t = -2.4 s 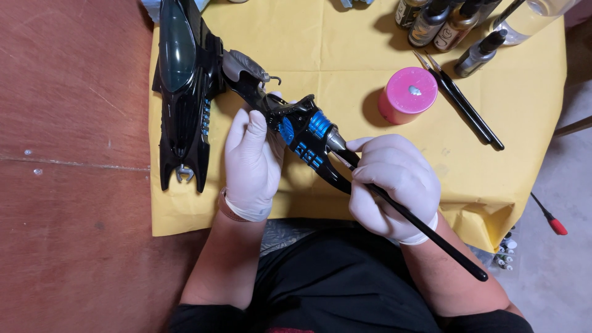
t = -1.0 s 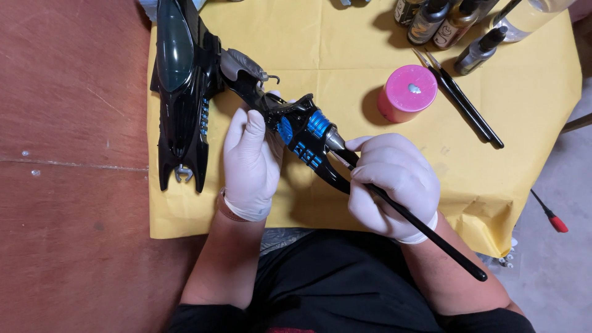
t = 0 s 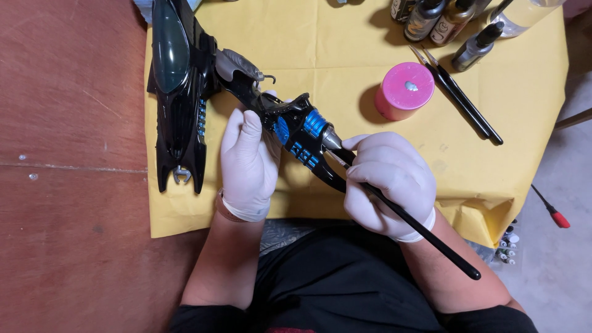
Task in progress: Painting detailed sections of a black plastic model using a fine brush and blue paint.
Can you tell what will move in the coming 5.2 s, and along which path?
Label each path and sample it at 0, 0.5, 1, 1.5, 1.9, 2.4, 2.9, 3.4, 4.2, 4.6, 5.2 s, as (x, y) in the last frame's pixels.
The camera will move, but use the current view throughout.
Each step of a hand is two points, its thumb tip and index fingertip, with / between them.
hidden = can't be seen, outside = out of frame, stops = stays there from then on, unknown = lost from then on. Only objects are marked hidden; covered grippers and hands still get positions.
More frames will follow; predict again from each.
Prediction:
black and blue pronged model vehicle: (291, 125) (291, 124) (290, 124) (292, 124) (291, 125) (291, 123) (269, 115) (281, 125) (308, 160) stops
long black fine paintbrush: (403, 215) (411, 214) (408, 216) (409, 215) (408, 214) (448, 210) (512, 172) (530, 194) (481, 211) (468, 184) (466, 199)
left hand: (252, 113)/(256, 91) (251, 113)/(256, 91) (252, 112)/(257, 92) (252, 113)/(258, 91) (252, 112)/(256, 90) (249, 110)/(260, 90) (232, 112)/(255, 90) (238, 114)/(259, 96) (278, 128)/(286, 137) (280, 128)/(287, 140) (284, 126)/(290, 125)
right hand: (349, 171)/(346, 177) (355, 173)/(351, 177) (353, 173)/(348, 180) (353, 174)/(350, 178) (352, 171)/(349, 177) (385, 178)/(388, 173) (482, 158)/(499, 157) (494, 184)/(502, 177) (421, 207)/(420, 208) (419, 191)/(420, 182) (386, 204)/(398, 196)

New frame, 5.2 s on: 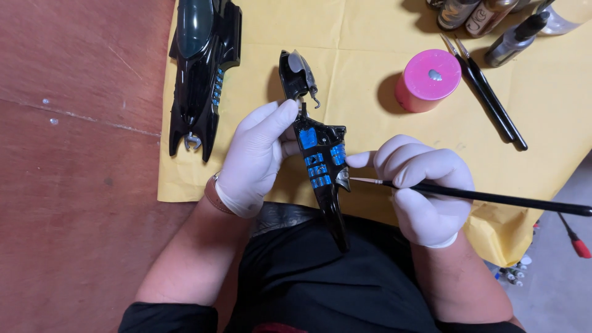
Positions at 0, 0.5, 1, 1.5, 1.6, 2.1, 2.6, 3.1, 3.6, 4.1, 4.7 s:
long black fine paintbrush: (472, 195) (464, 211) (461, 214) stops
right hand: (386, 191)/(401, 185) (378, 196)/(386, 194) (371, 194)/(378, 194) (369, 194)/(375, 196) (369, 196)/(375, 199) (377, 194)/(377, 201) (377, 198)/(381, 198) stops

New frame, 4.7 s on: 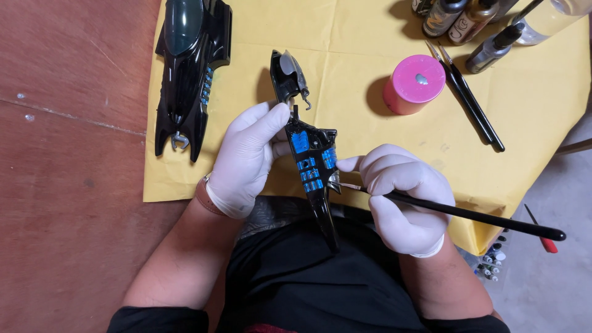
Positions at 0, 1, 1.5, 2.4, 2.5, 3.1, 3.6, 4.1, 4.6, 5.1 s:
black and blue pronged model vehicle: (307, 147) (285, 143) (273, 135) (292, 108) (292, 108) (293, 103) (285, 102) (264, 121) (278, 98) (282, 90)
long black fine paintbrush: (450, 210) (450, 256) (480, 199) (524, 118) (524, 118) (537, 120) (530, 147) (417, 186) (417, 170) (403, 163)
left hand: (285, 107)/(298, 109) (257, 109)/(280, 100) (242, 107)/(265, 90) (259, 65)/(284, 70) (260, 67)/(286, 62) (258, 64)/(278, 60) (243, 90)/(266, 45) (216, 130)/(232, 48) (231, 98)/(244, 32) (277, 112)/(255, 52)
right hand: (373, 197)/(377, 197) (437, 255)/(472, 276) (485, 290)/(436, 272) (472, 100)/(471, 87) (471, 100)/(470, 88) (502, 106)/(510, 93) (495, 138)/(509, 113) (371, 171)/(381, 149) (364, 147)/(384, 133) (356, 133)/(384, 118)

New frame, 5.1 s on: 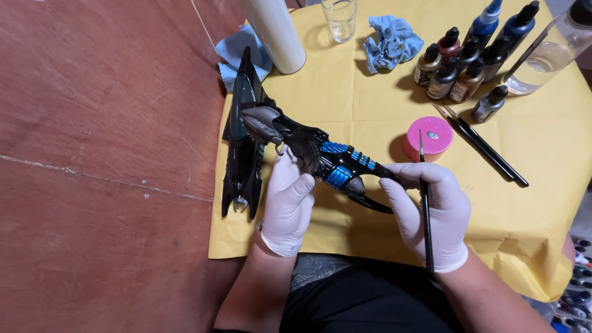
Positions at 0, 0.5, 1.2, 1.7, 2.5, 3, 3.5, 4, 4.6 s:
long black fine paintbrush: (426, 203) (427, 190) (443, 196) (432, 194) (427, 208) (418, 210) (420, 205) (403, 208) (402, 207)
left hand: (318, 173)/(297, 132) (303, 165)/(302, 132) (317, 175)/(309, 135) (318, 167)/(315, 143) (319, 169)/(316, 131) (318, 168)/(312, 133) (316, 156)/(322, 128) stops
right hand: (382, 182)/(402, 169) (382, 177)/(401, 156) (411, 194)/(413, 184) (405, 190)/(405, 183) (395, 193)/(395, 189) (390, 187)/(387, 186) (389, 187)/(391, 185) (376, 192)/(375, 185) (374, 190)/(373, 184)

